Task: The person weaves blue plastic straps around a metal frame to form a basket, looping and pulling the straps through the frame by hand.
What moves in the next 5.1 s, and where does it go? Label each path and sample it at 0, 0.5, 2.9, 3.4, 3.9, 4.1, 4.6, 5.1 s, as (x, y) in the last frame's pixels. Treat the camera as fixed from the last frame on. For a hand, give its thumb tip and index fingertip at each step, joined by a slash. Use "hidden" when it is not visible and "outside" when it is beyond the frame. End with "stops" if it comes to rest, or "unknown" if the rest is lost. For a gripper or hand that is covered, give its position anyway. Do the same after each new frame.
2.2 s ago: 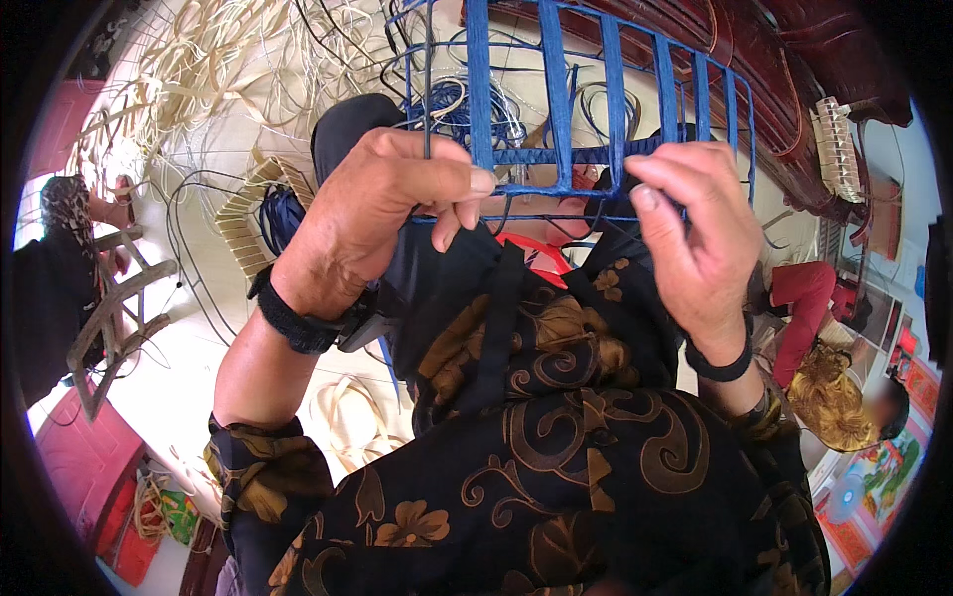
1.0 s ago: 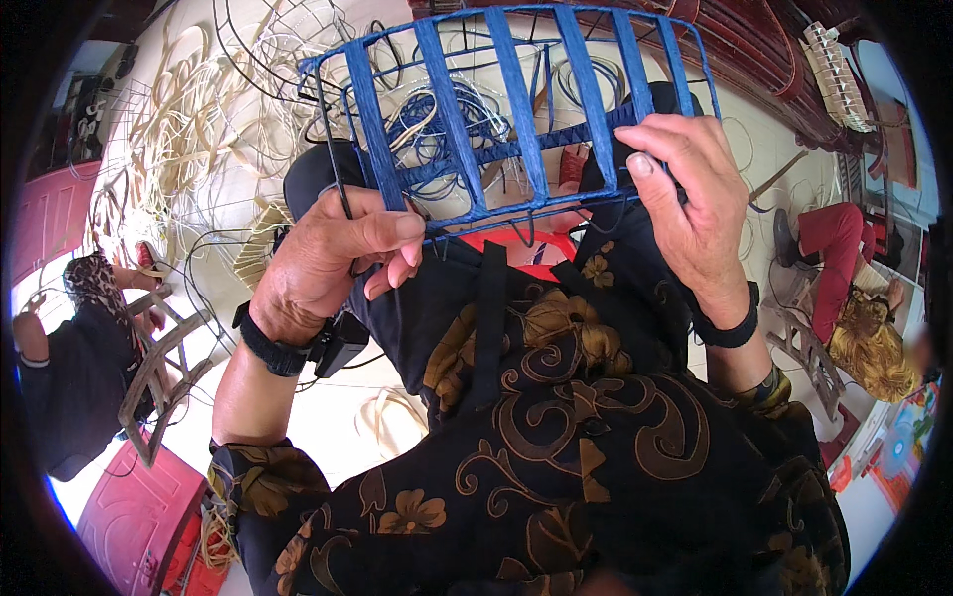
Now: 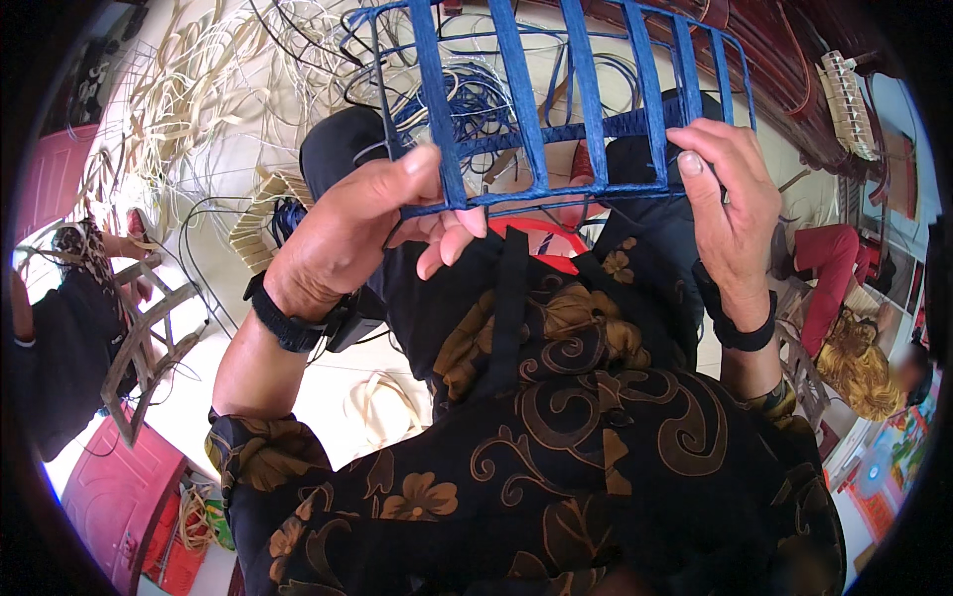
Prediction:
blue wire basket frame: (566, 97) (567, 98) (548, 91) (548, 91) (548, 91) (541, 89) (524, 90) (541, 94)
long blue plastic strap: hidden hidden (671, 329) (671, 329) (671, 329) (671, 329) (595, 215) (710, 195)
left hand: (416, 138)/(472, 221) (459, 190)/(457, 239) unknown

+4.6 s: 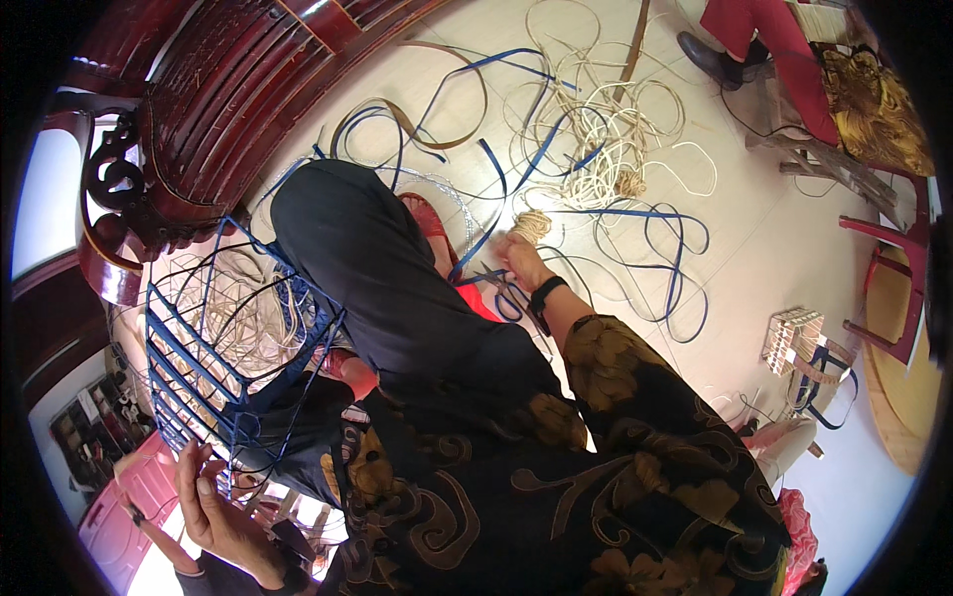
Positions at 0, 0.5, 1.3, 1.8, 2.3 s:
long blue plastic strap: (499, 223) (544, 116) (345, 345) (512, 339) (490, 414)
right hand: (498, 245)/(495, 246) (546, 141)/(532, 136) (514, 315)/(510, 302) (831, 166)/(801, 162) unknown

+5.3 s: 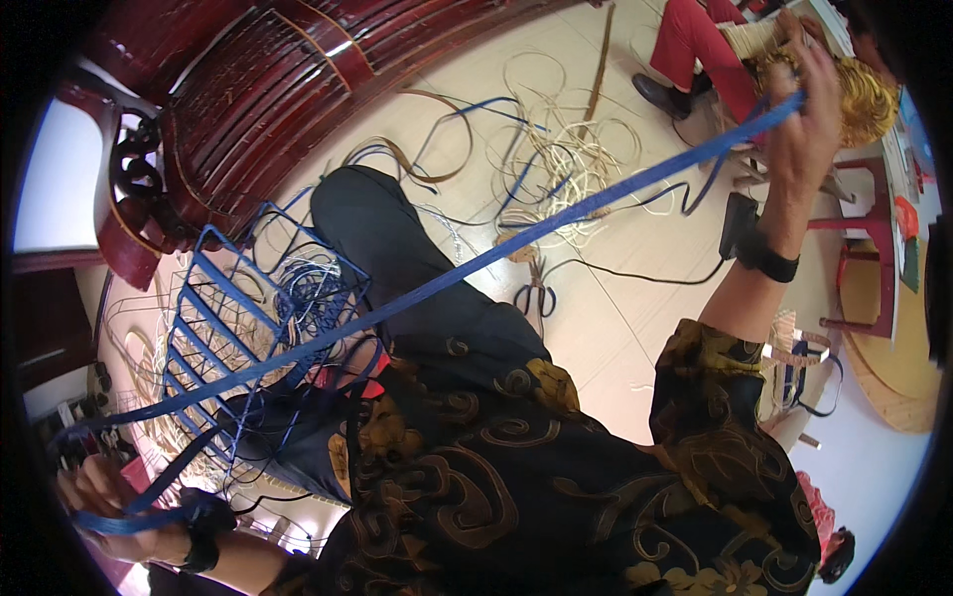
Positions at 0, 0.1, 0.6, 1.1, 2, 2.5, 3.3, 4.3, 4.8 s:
long blue plastic strap: (462, 271) (406, 287) (191, 521) (289, 402) (382, 314) (312, 389) (294, 464) (312, 268) (368, 77)
right hand: (779, 71)/(798, 43) (734, 83)/(739, 45) (302, 433)/(242, 354) (394, 333)/(390, 324) outside unknown

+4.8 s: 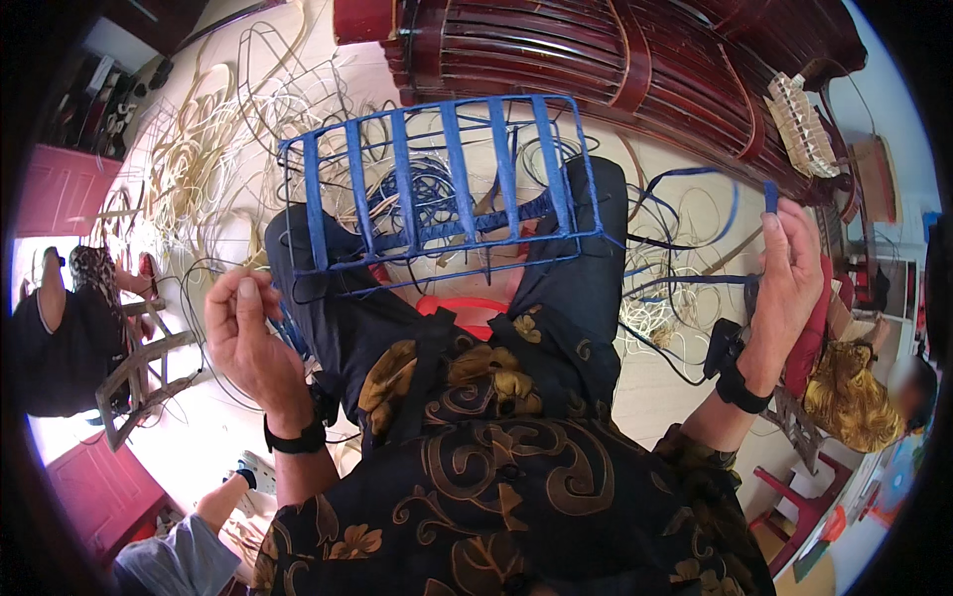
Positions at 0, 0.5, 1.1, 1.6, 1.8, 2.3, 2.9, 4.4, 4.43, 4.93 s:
blue wire basket frame: (439, 186) (439, 186) (439, 186) (439, 185) (441, 188) (452, 192) (477, 148) (450, 203) (451, 207) (464, 209)
long blue plastic strap: (767, 201) (475, 242) (442, 298) (449, 298) (441, 295) (436, 300) (529, 189) (506, 170) (506, 174) (521, 174)
left hand: (250, 284)/(255, 271) (302, 273)/(310, 253) (273, 241)/(280, 237) (315, 136)/(325, 133) (333, 125)/(325, 147) (330, 138)/(312, 160) (317, 207)/(330, 223) (408, 355)/(430, 366) (407, 354)/(429, 366) (408, 361)/(432, 375)
right hand: (775, 217)/(774, 218) (503, 250)/(504, 243) (461, 302)/(464, 299) (465, 306)/(464, 306) (457, 303)/(457, 303) (454, 310)/(449, 310) (544, 207)/(545, 222) (520, 188)/(516, 197) (520, 189)/(516, 197) (531, 195)/(527, 207)

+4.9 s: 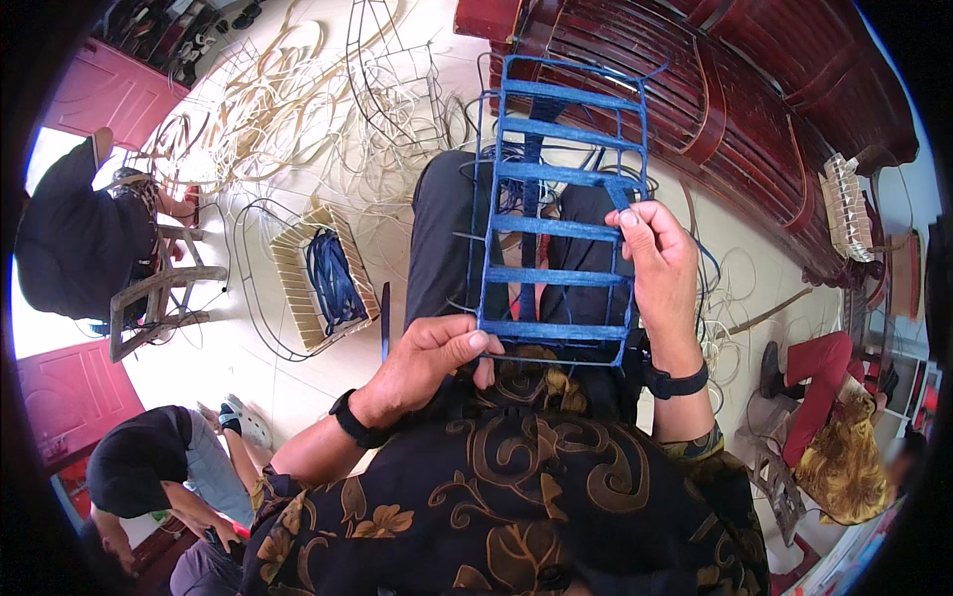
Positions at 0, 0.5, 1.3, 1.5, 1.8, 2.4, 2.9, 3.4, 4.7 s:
blue wire basket frame: (563, 212) (555, 199) (555, 199) (555, 199) (555, 199) (566, 207) (560, 219) (562, 177) (562, 177)
long blue plastic strap: (618, 194) (656, 216) (514, 280) (533, 278) (627, 286) (832, 271) (797, 311) (640, 275) (765, 284)
left hand: (482, 336)/(497, 355) (439, 304)/(447, 312) (488, 313)/(491, 323) (500, 314)/(505, 325) (534, 361)/(536, 352) (470, 256)/(466, 216) (459, 235)/(455, 206) (592, 338)/(572, 321) (140, 64)/(159, 39)
right hand: (623, 214)/(615, 223) (657, 237)/(654, 238) (548, 273)/(551, 255) (557, 307)/(556, 298) (589, 311)/(566, 306) (866, 280)/(858, 261) (819, 314)/(810, 300) (650, 325)/(641, 307) (841, 394)/(838, 388)

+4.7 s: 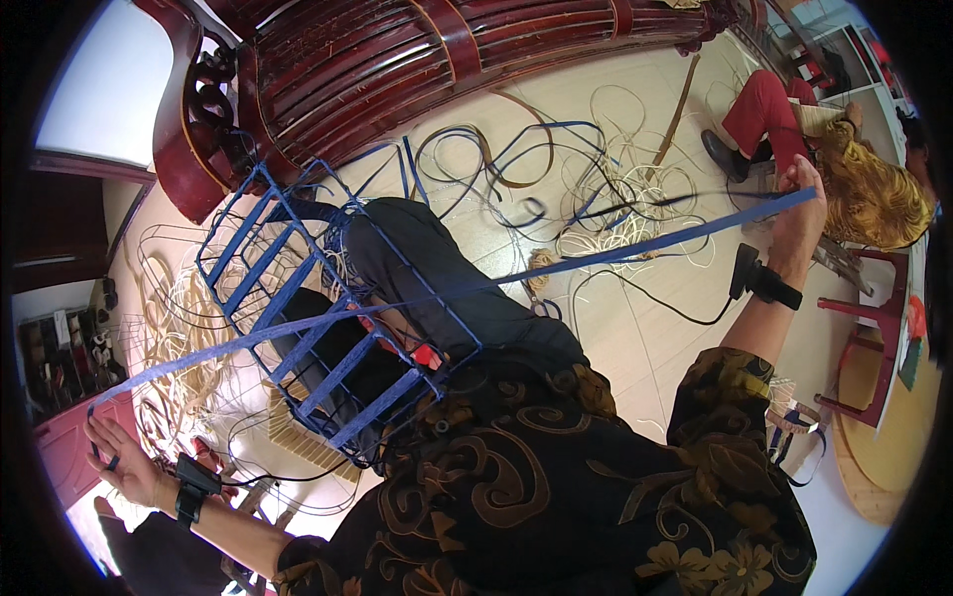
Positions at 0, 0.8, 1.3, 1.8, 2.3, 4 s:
long blue plastic strap: (476, 286) (367, 304) (296, 402) (305, 372) (214, 346) (636, 26)
left hand: (98, 471)/(89, 451) (373, 397)/(396, 356) (111, 466)/(93, 437) (137, 489)/(121, 468) (156, 500)/(140, 481) unknown
right hand: (800, 158)/(792, 152) (432, 418)/(409, 400) (503, 341)/(490, 329) (602, 207)/(592, 202) (576, 155)/(571, 161) (753, 156)/(749, 149)

